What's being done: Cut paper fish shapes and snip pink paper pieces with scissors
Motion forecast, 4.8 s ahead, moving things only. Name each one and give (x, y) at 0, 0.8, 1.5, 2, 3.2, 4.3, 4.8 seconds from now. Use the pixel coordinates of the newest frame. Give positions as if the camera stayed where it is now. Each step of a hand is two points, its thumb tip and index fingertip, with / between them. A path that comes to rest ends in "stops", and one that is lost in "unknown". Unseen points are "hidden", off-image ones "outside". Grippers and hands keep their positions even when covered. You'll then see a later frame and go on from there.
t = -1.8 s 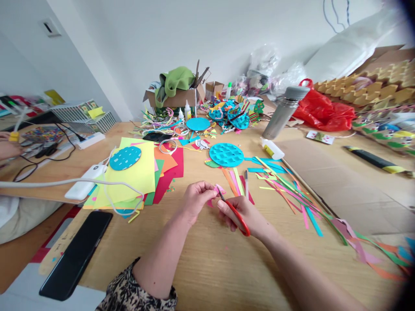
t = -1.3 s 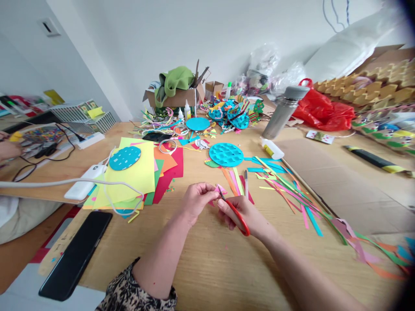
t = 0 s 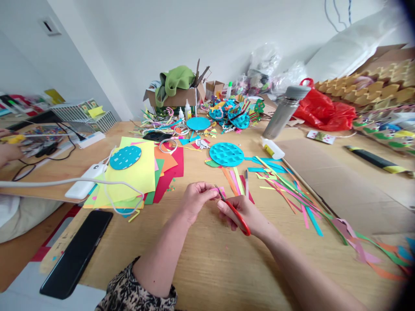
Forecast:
left hand: (220, 191)/(218, 194) (210, 183)/(205, 180) (221, 190)/(218, 191) stops
right hand: (213, 206)/(225, 221) (216, 197)/(225, 215) (214, 201)/(223, 219) stops

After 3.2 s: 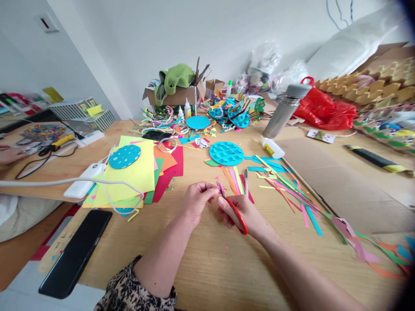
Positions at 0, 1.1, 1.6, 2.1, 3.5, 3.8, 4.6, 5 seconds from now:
small pink paper piece: (220, 187) (221, 185) (221, 186) (222, 184) (223, 184) (223, 184) (218, 185) (207, 190)
left hand: (220, 190)/(218, 192) (220, 190)/(217, 191) (220, 190)/(217, 192) (219, 191)/(217, 192) (218, 189)/(216, 192) (218, 189)/(216, 190) (215, 188)/(212, 191) (201, 199)/(198, 202)

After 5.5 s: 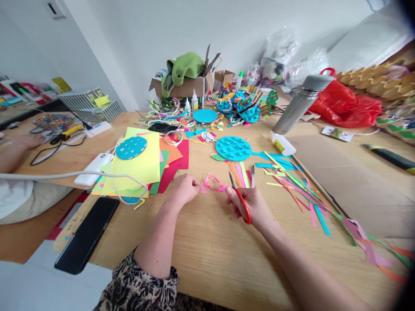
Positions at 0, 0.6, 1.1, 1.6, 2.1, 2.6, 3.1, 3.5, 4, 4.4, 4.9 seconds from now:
red-handled scissors: (240, 198) (250, 189) (252, 189) (260, 191) (254, 196) (251, 200) (240, 204) (238, 203) (240, 201) (242, 201) (243, 199)
small pink paper piece: (213, 184) (217, 184) (219, 184) (224, 171) (243, 182) (234, 194) (222, 179) (225, 181) (229, 182) (234, 181) (236, 181)
left hand: (198, 188)/(197, 193) (213, 188)/(218, 185) (217, 189)/(218, 189) (226, 168)/(222, 167) (243, 174)/(241, 173) (236, 182)/(230, 174) (220, 170)/(213, 166) (220, 171)/(214, 168) (225, 172)/(221, 171) (230, 176)/(227, 181) (234, 178)/(229, 182)
right hand: (223, 188)/(229, 206) (234, 180)/(237, 192) (235, 180)/(239, 192) (243, 179)/(242, 184) (236, 189)/(244, 194) (234, 196)/(243, 201) (223, 198)/(233, 212) (219, 198)/(231, 216) (220, 194)/(231, 211) (222, 192)/(231, 209) (223, 190)/(230, 207)

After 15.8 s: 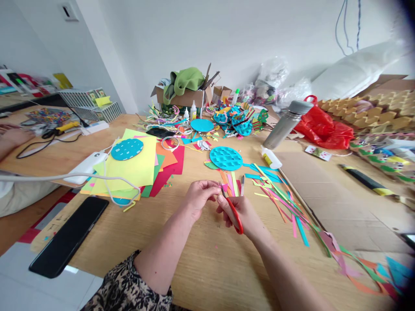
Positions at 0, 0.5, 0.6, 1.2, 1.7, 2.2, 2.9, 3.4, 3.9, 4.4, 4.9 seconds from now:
small pink paper piece: (224, 187) (224, 188) (224, 188) (224, 188) (224, 188) (223, 187) (222, 181) (223, 179) (223, 178) (224, 179) (223, 185)

